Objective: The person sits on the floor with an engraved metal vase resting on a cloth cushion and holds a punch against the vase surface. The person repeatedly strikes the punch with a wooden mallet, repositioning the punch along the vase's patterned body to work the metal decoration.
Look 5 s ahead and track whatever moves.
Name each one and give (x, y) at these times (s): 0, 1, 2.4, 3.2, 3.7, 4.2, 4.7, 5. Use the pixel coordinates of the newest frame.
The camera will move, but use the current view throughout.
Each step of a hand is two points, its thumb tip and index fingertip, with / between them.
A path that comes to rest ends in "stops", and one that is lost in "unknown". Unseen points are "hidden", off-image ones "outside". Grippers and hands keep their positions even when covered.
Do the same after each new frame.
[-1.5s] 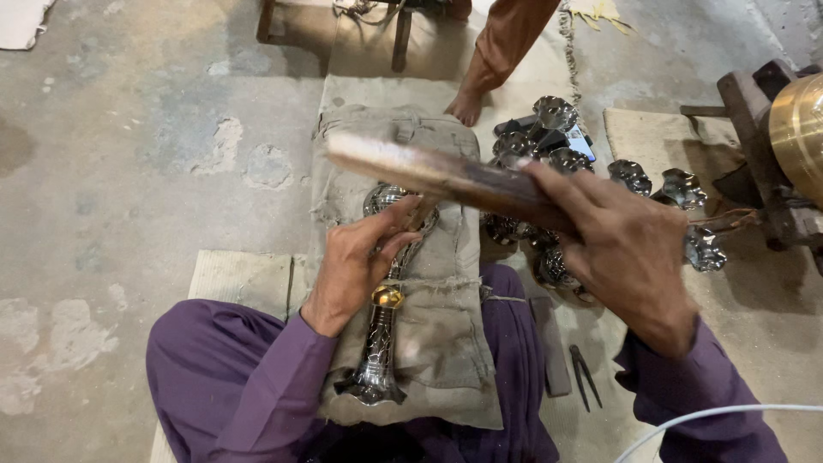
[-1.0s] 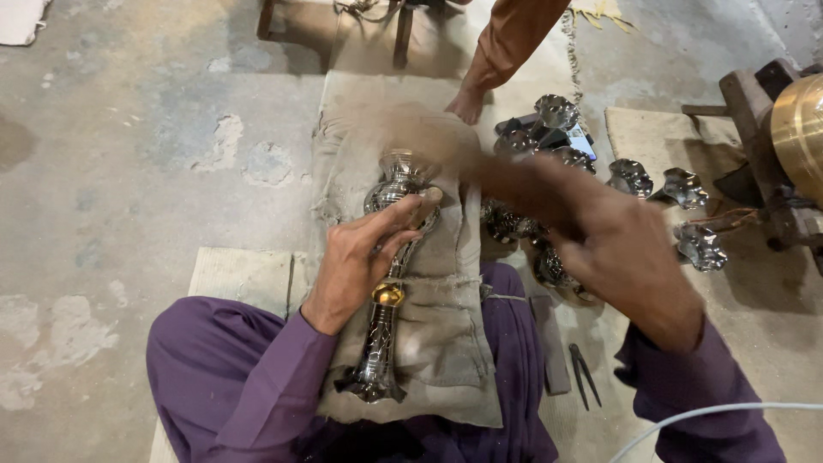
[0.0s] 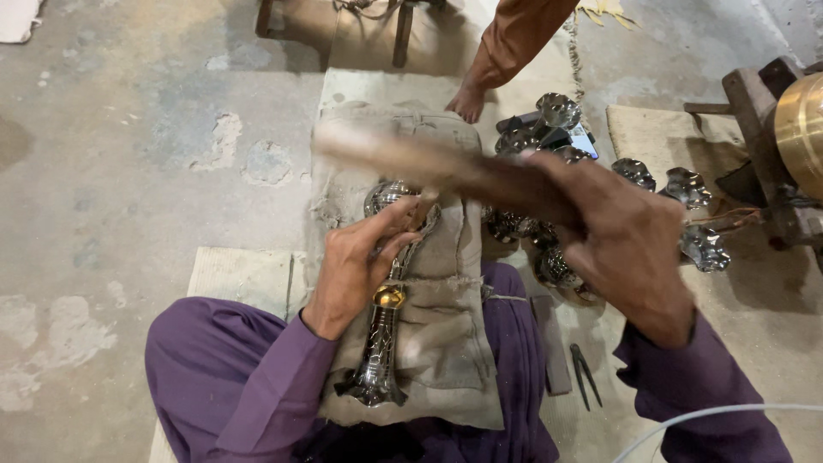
wooden mallet stick: (457, 174) (485, 142) (498, 129) (495, 131) (471, 147) (569, 192) (541, 232) (590, 205)
slim engraving punch: (420, 212) (420, 207) (424, 213) (425, 210) (427, 210) (284, 201) (380, 190) (428, 185)
left hand: (412, 237)/(412, 197) (408, 237)/(410, 194) (414, 239)/(418, 198) (415, 241)/(417, 195) (416, 240)/(420, 193) (303, 224)/(276, 188) (384, 218)/(375, 172) (421, 210)/(423, 167)
right hand: (548, 205)/(530, 152) (562, 214)/(531, 159) (570, 220)/(554, 155) (555, 216)/(548, 167) (553, 216)/(540, 170) (514, 300)/(524, 272) (494, 305)/(503, 293) (521, 292)/(536, 259)

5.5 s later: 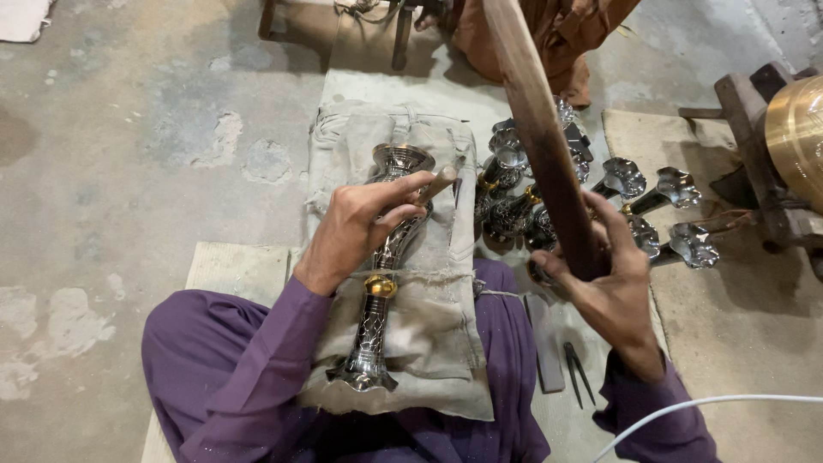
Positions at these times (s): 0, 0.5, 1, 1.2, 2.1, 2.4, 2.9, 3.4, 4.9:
wooden mallet stick: (545, 139) (462, 167) (497, 126) (494, 118) (479, 141) (509, 112) (498, 131) (521, 118) (536, 123)
right hand: (539, 259)/(577, 197) (531, 243)/(542, 180) (535, 232)/(554, 162) (543, 221)/(567, 156) (553, 224)/(559, 154) (548, 214)/(574, 158) (549, 238)/(569, 164) (543, 228)/(564, 177) (546, 230)/(585, 170)

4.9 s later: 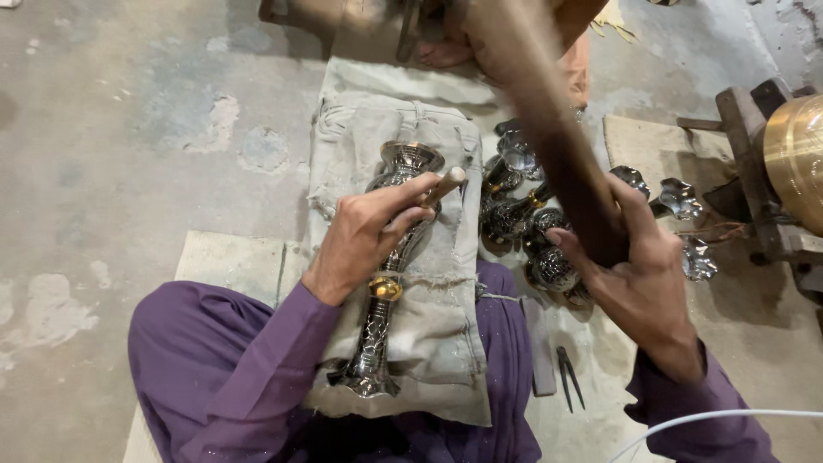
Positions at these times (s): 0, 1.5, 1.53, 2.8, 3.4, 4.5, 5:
wooden mallet stick: (550, 129) (567, 135) (515, 161) (480, 168) (473, 171) (472, 186) (654, 294)
slim engraving punch: (438, 192) (442, 199) (441, 199) (440, 198) (437, 200) (435, 203) (302, 146)
left hand: (429, 214)/(438, 174) (429, 218)/(439, 179) (428, 219)/(438, 179) (426, 218)/(436, 178) (424, 216)/(435, 179) (420, 218)/(438, 188) (325, 179)/(300, 130)
right hand: (553, 238)/(597, 180) (552, 237)/(591, 184) (553, 241)/(583, 185) (555, 254)/(564, 195) (559, 253)/(565, 202) (541, 271)/(557, 221) (492, 336)/(514, 333)

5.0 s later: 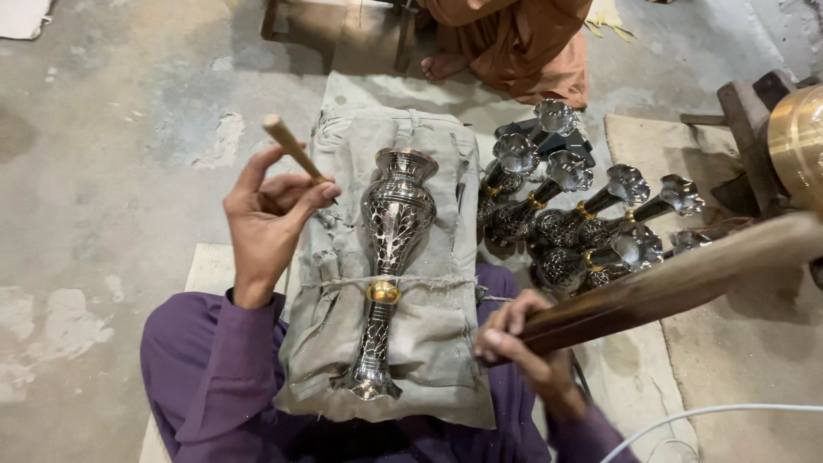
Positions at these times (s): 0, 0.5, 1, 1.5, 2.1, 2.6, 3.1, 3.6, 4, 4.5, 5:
wooden mallet stick: (656, 291) (535, 247) (571, 189) (531, 124) (526, 118) (514, 153) (515, 156) (524, 131) (532, 118) (526, 135) (522, 151)
slim engraving punch: (301, 157) (400, 158) (412, 175) (414, 177) (415, 177) (417, 180) (418, 180) (422, 175) (424, 176) stops
left hand: (324, 188)/(298, 142) (399, 196)/(399, 148) (417, 200)/(405, 155) (416, 200)/(406, 158) (418, 200)/(408, 158) (416, 201)/(406, 160) (416, 199)/(409, 158) (417, 199)/(411, 157) (418, 204)/(414, 160) stops
right hand: (495, 338)/(517, 334) (503, 311)/(507, 290) (550, 267)/(574, 232) (597, 185)/(615, 122) (603, 173)/(596, 113) (607, 176)/(582, 136) (606, 179)/(579, 137) (603, 175)/(602, 146) (611, 158)/(615, 107) (606, 153)/(599, 110) (604, 169)/(594, 131)

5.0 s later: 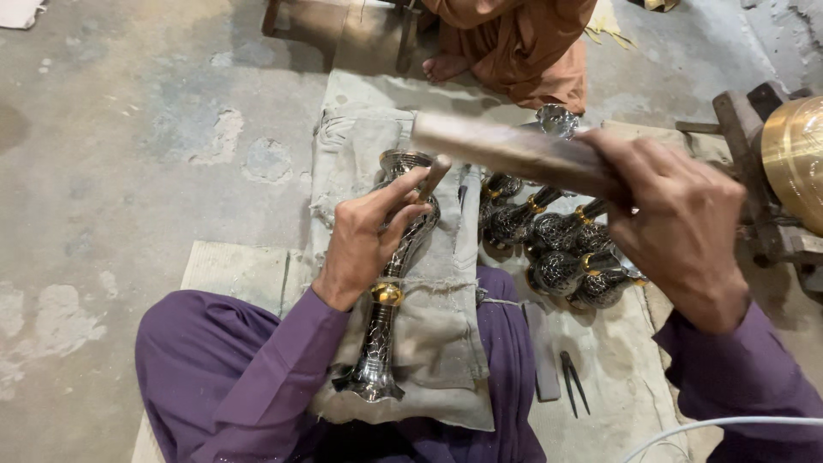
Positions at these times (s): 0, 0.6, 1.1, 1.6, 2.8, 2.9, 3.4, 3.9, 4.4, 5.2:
wooden mallet stick: (525, 156) (529, 179) (533, 169) (543, 112) (534, 105) (600, 56) (565, 77) (543, 101) (537, 120) (545, 136)
slim engraving punch: (432, 180) (439, 185) (432, 157) (432, 159) (439, 156) stops
left hand: (420, 209)/(422, 164) (424, 209)/(431, 168) (427, 189)/(431, 142) (429, 189)/(432, 147) (430, 188)/(431, 142) (431, 191)/(431, 141) stops
right hand: (605, 175)/(597, 138) (600, 223)/(586, 168) (583, 223)/(575, 165) (614, 174)/(607, 109) (617, 149)/(603, 98) (609, 144)/(630, 79) (611, 140)/(616, 75) (620, 148)/(614, 98) (614, 166)/(606, 119) (620, 177)/(612, 132)

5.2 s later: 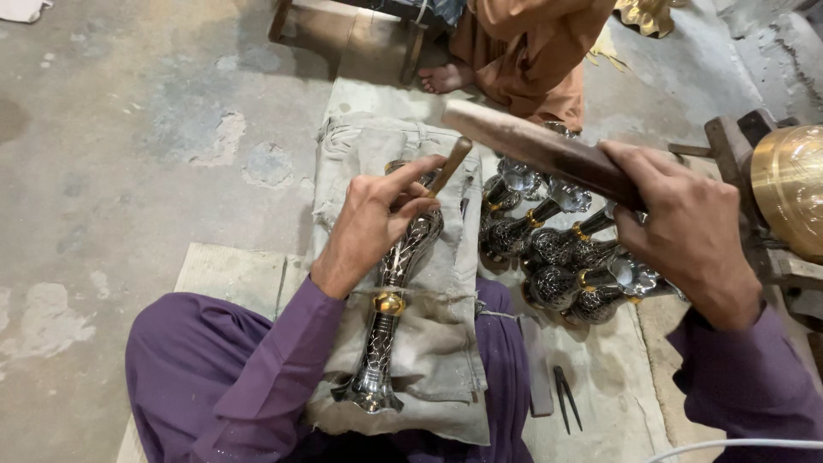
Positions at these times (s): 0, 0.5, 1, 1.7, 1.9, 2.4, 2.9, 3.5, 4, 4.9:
wooden mallet stick: (547, 153) (548, 145) (548, 154) (592, 99) (571, 124) (568, 141) (549, 176) (541, 126) (555, 99) (527, 134)
slim engraving punch: (447, 168) (449, 171) (448, 172) (443, 172) (445, 173) (447, 176) (427, 160) (428, 168) (433, 165) (436, 161)
left hand: (435, 203)/(442, 154) (433, 205)/(443, 160) (434, 207)/(440, 160) (432, 206)/(436, 160) (434, 206)/(438, 159) (431, 209)/(439, 162) (425, 195)/(426, 143) (430, 203)/(424, 154) (430, 200)/(428, 151) (431, 200)/(430, 151)
right hand: (618, 197)/(611, 152) (611, 187)/(606, 134) (618, 196)/(606, 146) (610, 186)/(626, 127) (615, 181)/(615, 129) (599, 192)/(603, 140) (609, 230)/(595, 169) (609, 184)/(598, 122) (611, 166)/(612, 100) (604, 173)/(583, 121)

